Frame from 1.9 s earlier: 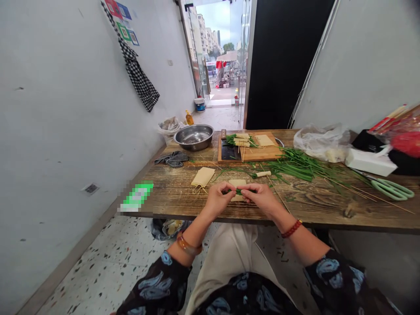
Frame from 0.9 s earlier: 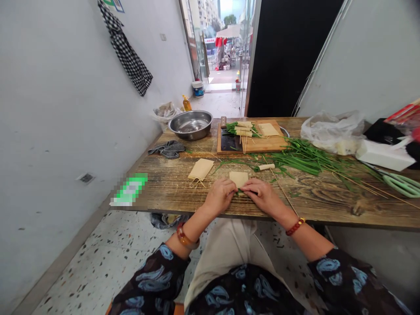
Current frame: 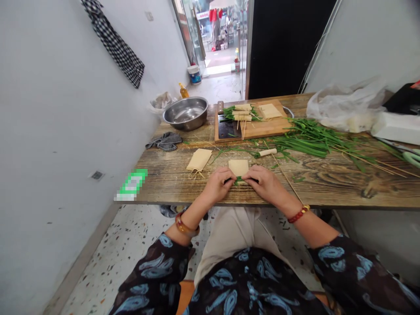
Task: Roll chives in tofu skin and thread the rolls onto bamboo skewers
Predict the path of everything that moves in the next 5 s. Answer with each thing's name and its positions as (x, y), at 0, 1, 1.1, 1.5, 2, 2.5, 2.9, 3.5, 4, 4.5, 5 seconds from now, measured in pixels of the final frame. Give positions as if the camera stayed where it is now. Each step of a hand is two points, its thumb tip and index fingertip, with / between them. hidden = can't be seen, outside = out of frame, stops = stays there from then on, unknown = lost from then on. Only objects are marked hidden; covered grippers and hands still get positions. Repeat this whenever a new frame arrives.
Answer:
right hand: (246, 179)/(242, 182) (245, 181)/(244, 183) (245, 181)/(244, 183) (244, 185)/(243, 182) (244, 179)/(243, 181) (246, 177)/(243, 180) (246, 175)/(241, 174) (245, 173)/(242, 176) (247, 171)/(244, 173) (244, 177)/(241, 176) (244, 178)/(243, 179)

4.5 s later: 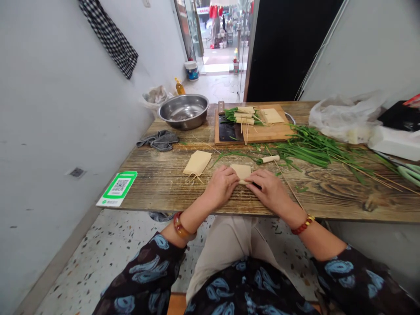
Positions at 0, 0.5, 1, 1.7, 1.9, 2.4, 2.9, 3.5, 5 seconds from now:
square tofu skin sheet: (241, 173) (240, 174) (240, 177) (240, 179) (239, 181) (240, 183) (241, 181) (240, 181) (247, 181)
small bunch of green chives: hidden hidden (238, 190) (234, 194) (233, 194) (254, 174) (261, 169) stops
left hand: (240, 182)/(240, 185) (236, 184)/(239, 184) (231, 194)/(237, 191) (234, 196)/(237, 188) (227, 188)/(227, 178) (231, 182)/(232, 179) (234, 178)/(235, 183) (230, 168)/(233, 171) (238, 168)/(237, 170)
right hand: (247, 185)/(243, 184) (247, 186)/(245, 187) (247, 194)/(245, 195) (242, 197)/(240, 195) (244, 196)/(241, 195) (260, 182)/(255, 180) (265, 177)/(260, 175) stops

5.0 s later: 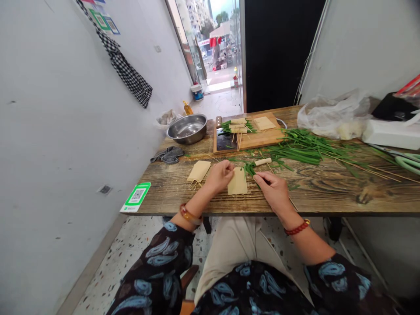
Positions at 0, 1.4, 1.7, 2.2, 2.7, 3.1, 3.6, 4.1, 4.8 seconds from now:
square tofu skin sheet: (238, 182) (229, 187) (229, 187) (229, 187) (229, 187) (229, 187) (232, 181) stops
small bunch of green chives: (251, 169) (236, 183) (238, 177) (235, 186) (226, 184) (228, 182) (234, 189) (235, 190) (237, 192)
left hand: (231, 172)/(231, 174) (216, 177)/(219, 175) (217, 178)/(219, 172) (224, 182)/(232, 171) (223, 182)/(222, 179) (227, 183)/(227, 179) (231, 189)/(234, 187) (233, 190)/(236, 192) (234, 193)/(235, 195)
right hand: (255, 177)/(251, 176) (242, 185)/(237, 187) (239, 181)/(236, 181) (234, 187)/(231, 189) (232, 188)/(231, 177) (236, 184)/(231, 184) (238, 189)/(239, 189) (238, 190)/(239, 190) (239, 197)/(239, 193)

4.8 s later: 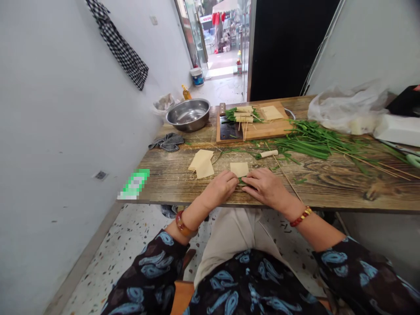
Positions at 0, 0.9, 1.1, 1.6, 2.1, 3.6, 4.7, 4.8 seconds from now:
right hand: (244, 188)/(244, 184) (245, 180)/(245, 183) (245, 180)/(244, 182) (245, 183)/(242, 183) stops

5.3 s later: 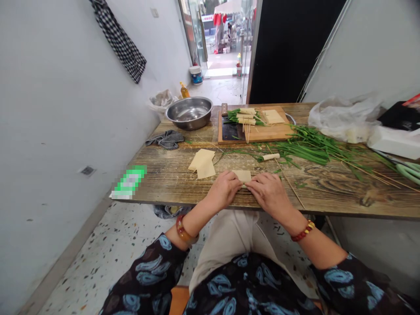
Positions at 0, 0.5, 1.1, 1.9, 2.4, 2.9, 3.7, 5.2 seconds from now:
single chive leaf: hidden hidden hidden hidden hidden (310, 168) (237, 173) (235, 166)
right hand: (249, 188)/(247, 188) (248, 185)/(246, 185) (249, 181)/(248, 181) (314, 161)/(315, 163) (317, 163)/(317, 166) (314, 167)/(315, 171) (246, 176)/(244, 178) (249, 187)/(248, 187)

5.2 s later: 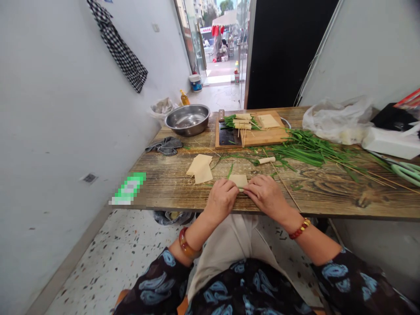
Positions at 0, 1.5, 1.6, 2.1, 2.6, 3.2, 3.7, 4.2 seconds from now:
single chive leaf: (231, 171) (242, 185) (243, 183) hidden hidden hidden hidden hidden
right hand: (245, 191)/(245, 191) (247, 181)/(245, 185) (248, 180)/(244, 182) (245, 191)/(242, 186) (244, 190)/(246, 190) (244, 185)/(243, 186) stops

